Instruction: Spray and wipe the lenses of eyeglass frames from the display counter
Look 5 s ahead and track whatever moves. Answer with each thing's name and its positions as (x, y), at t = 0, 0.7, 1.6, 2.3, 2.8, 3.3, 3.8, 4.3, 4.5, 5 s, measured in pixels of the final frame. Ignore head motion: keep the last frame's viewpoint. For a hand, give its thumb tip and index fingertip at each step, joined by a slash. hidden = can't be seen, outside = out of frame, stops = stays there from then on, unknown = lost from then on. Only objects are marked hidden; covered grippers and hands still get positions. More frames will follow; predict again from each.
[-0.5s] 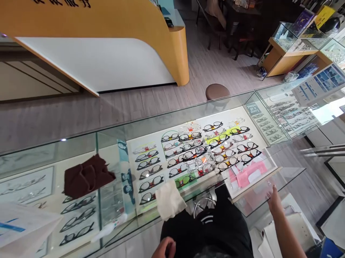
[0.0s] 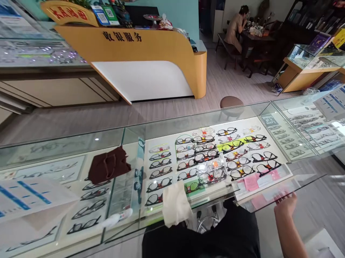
black-framed eyeglasses: (268, 168) (268, 168) (268, 168) (266, 166) (253, 152) (203, 149) (179, 154) (180, 156) (183, 156) (194, 152)
glass cabinet door: (280, 192) (266, 177) (268, 178) (264, 184) (264, 184) hidden hidden hidden hidden hidden
right hand: (292, 189)/(284, 186) (274, 171)/(271, 165) (274, 173)/(270, 167) (270, 162)/(266, 160) (255, 147)/(252, 147) (207, 148)/(199, 144) (183, 163)/(178, 160) (181, 161)/(184, 152) (184, 158)/(187, 153) (195, 153)/(199, 151)

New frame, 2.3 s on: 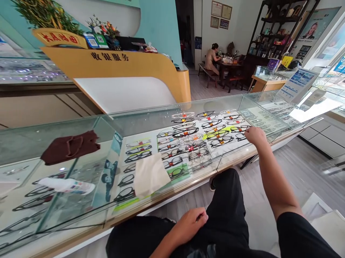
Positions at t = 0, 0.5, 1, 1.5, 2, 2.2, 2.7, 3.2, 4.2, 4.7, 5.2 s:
black-framed eyeglasses: (244, 135) (224, 110) (172, 93) (152, 110) (154, 115) (157, 115) (170, 116) (166, 103) (174, 98) (173, 100) (171, 102)
right hand: (248, 133)/(245, 135) (227, 110)/(226, 115) (177, 94)/(171, 98) (155, 115)/(152, 119) (155, 117)/(159, 118) (158, 116)/(163, 118) (170, 114)/(174, 115) (169, 103)/(174, 106) (176, 96)/(179, 101) (175, 98)/(178, 102) (173, 100)/(177, 102)

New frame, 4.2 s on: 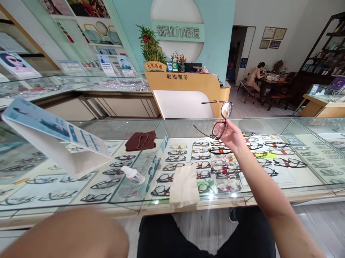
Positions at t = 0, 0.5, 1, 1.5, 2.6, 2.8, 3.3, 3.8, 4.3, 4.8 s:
small white spray bottle: (133, 175) (133, 175) (133, 175) (133, 175) (168, 132) (184, 127) (184, 135) (185, 135) (190, 138) (192, 142)
black-framed eyeglasses: (223, 120) (221, 122) (218, 123) (220, 123) (222, 121) (214, 120) (207, 132) (207, 133) (200, 138) (207, 130)
right hand: (224, 118)/(225, 122) (223, 120)/(224, 123) (220, 121)/(222, 123) (221, 120)/(221, 124) (224, 119)/(221, 122) (214, 118)/(216, 122) (204, 130)/(209, 134) (204, 132)/(209, 135) (198, 139)/(203, 140) (206, 130)/(210, 133)

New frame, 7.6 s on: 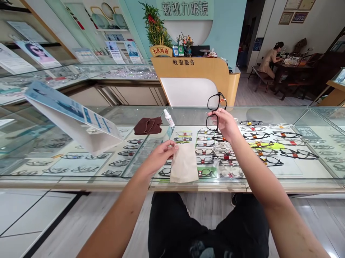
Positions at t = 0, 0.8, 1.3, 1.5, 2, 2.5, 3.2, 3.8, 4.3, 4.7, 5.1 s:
cream cleaning cloth: (184, 163) (187, 140) (186, 139) (189, 138) (201, 141) (201, 141) (192, 136) (196, 132) (209, 120) (206, 126) (207, 126)
black-framed eyeglasses: (213, 113) (211, 118) (210, 120) (211, 118) (216, 118) (217, 118) (215, 115) (213, 111) stops
left hand: (184, 145)/(176, 149) (180, 129)/(173, 130) (179, 125)/(173, 127) (180, 127)/(175, 129) (189, 143)/(188, 140) (187, 143)/(185, 145) (182, 125)/(179, 126) (197, 107)/(186, 117) (208, 116)/(205, 122) (210, 120)/(208, 121) (216, 124)/(213, 125)
right hand: (213, 111)/(218, 115) (214, 116)/(213, 119) (214, 116)/(210, 120) (214, 115)/(211, 118) (220, 115)/(216, 118) (221, 115)/(217, 118) (218, 110)/(214, 112) (215, 108)/(216, 113) (214, 111)/(218, 114) (212, 112)/(217, 116) (213, 112)/(216, 118)

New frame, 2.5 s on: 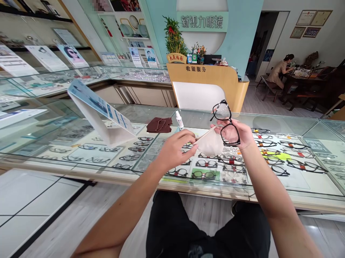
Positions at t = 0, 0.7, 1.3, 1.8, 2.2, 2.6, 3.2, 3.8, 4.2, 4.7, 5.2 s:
cream cleaning cloth: (210, 143) (201, 137) (205, 134) (217, 125) (215, 130) (216, 131) (215, 134) (214, 135) (216, 135) (213, 137) (213, 136)
black-framed eyeglasses: (226, 123) (224, 119) (222, 116) (224, 116) (223, 116) (223, 116) (222, 118) (221, 118) (221, 120) (218, 119) (218, 119)
left hand: (196, 144)/(193, 146) (193, 126)/(190, 127) (208, 111)/(197, 120) (217, 121)/(213, 126) (219, 124)/(217, 125) (224, 128)/(221, 129) (226, 134)/(221, 130) (224, 137)/(222, 129) (227, 136)/(223, 130) (223, 124)/(218, 130) (215, 120)/(217, 128)
right hand: (231, 120)/(226, 123) (227, 115)/(224, 117) (225, 114)/(225, 118) (223, 116)/(227, 120) (222, 117)/(225, 121) (223, 117)/(225, 122) (223, 117)/(224, 123) (223, 118)/(224, 123) (223, 119)/(223, 124) (220, 119)/(220, 126) (220, 118)/(219, 124)

